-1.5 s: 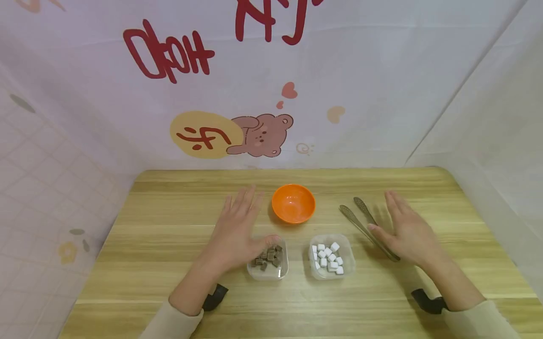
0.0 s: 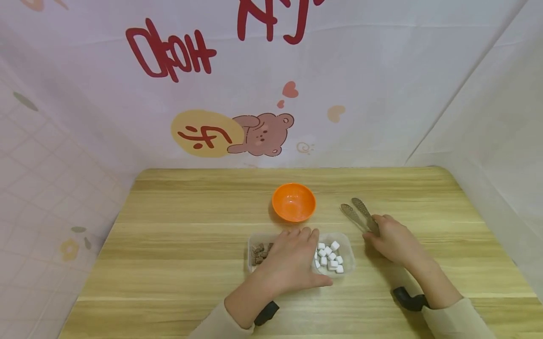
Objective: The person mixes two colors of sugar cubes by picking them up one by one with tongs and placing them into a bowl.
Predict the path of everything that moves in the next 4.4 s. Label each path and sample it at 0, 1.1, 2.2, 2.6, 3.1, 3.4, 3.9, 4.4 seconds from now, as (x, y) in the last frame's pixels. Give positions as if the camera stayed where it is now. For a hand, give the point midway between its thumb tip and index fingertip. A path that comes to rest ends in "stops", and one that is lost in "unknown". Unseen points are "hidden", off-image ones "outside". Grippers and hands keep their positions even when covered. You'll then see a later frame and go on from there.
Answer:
metal tongs: (367, 223) (382, 208) (385, 218) (377, 238) (369, 245) (368, 248) (354, 253) (357, 247)
right hand: (371, 228) (386, 212) (389, 224) (379, 240) (373, 249) (374, 252) (373, 257) (369, 252)

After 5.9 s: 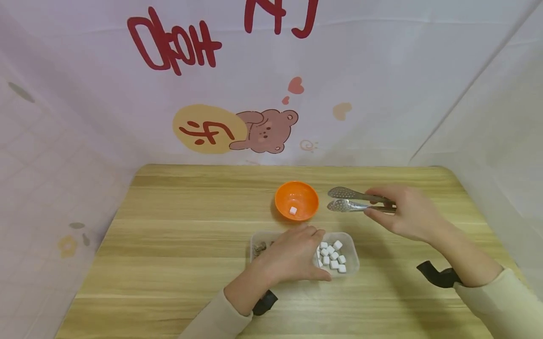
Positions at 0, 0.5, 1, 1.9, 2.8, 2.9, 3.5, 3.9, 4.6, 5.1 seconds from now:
metal tongs: (363, 202) (376, 226) (358, 236) (340, 243) (338, 199) (333, 199) (354, 197) (369, 214) (352, 245) (345, 249)
white sugar cube: hidden hidden hidden (330, 249) (309, 198) (306, 197) (298, 204) stops
right hand: (367, 206) (377, 228) (370, 236) (369, 241) (345, 205) (340, 204) (360, 200) (374, 217) (369, 245) (371, 247)

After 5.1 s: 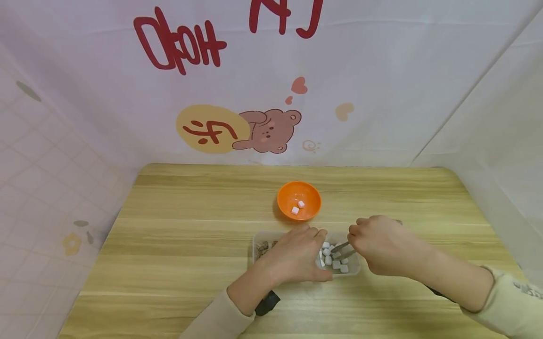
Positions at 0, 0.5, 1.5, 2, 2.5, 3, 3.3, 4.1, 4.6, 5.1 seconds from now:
metal tongs: (348, 249) (345, 249) (348, 249) (354, 246) (369, 223) (335, 199) (331, 201) (370, 217) (361, 244) (351, 252)
white sugar cube: hidden hidden hidden (333, 253) (331, 229) (305, 199) (302, 205) stops
right hand: (374, 247) (374, 247) (375, 249) (371, 246) (375, 226) (342, 203) (337, 204) (374, 218) (371, 248) (368, 256)

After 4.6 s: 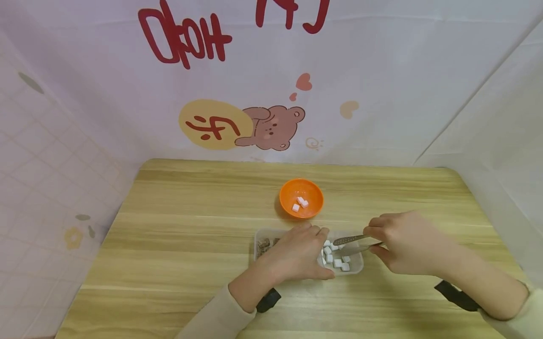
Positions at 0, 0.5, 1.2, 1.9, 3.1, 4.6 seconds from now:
metal tongs: (364, 243) (354, 251) (349, 251) (351, 249) (338, 199) (352, 248)
white sugar cube: hidden hidden hidden (326, 256) (303, 206) (303, 206)
right hand: (374, 247) (371, 256) (370, 255) (367, 253) (344, 203) (375, 251)

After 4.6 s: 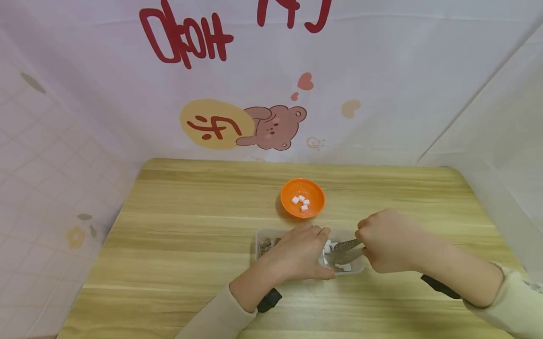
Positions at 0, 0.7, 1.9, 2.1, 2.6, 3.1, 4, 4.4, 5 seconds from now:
metal tongs: (354, 249) (353, 250) (335, 200) (331, 203) (351, 205) (374, 230) (351, 243) (349, 242) (366, 237)
white sugar cube: hidden (333, 257) (306, 199) (295, 205) stops
right hand: (377, 251) (371, 253) (341, 203) (336, 205) (356, 208) (381, 236) (375, 249) (374, 247) (374, 242)

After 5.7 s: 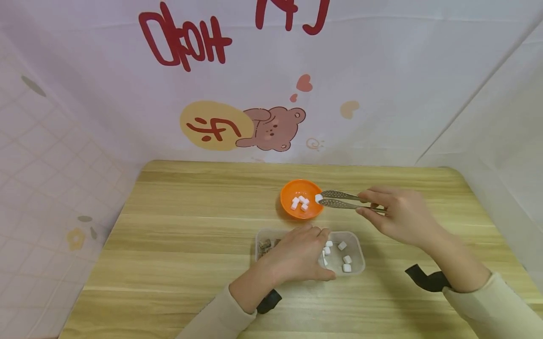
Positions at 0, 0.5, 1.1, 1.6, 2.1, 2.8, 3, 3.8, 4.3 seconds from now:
metal tongs: (354, 202) (342, 202) (367, 211) (374, 235) (351, 242) (346, 243) (356, 240) (361, 205) (336, 198)
white sugar cube: (319, 198) (299, 209) stops
white sugar cube: (342, 246) (342, 246) (342, 246) (342, 246) (342, 246) (339, 245) (337, 244) (323, 204) (307, 197)
right hand: (359, 207) (347, 206) (369, 214) (379, 239) (380, 246) (375, 246) (374, 243) (365, 210) (343, 203)

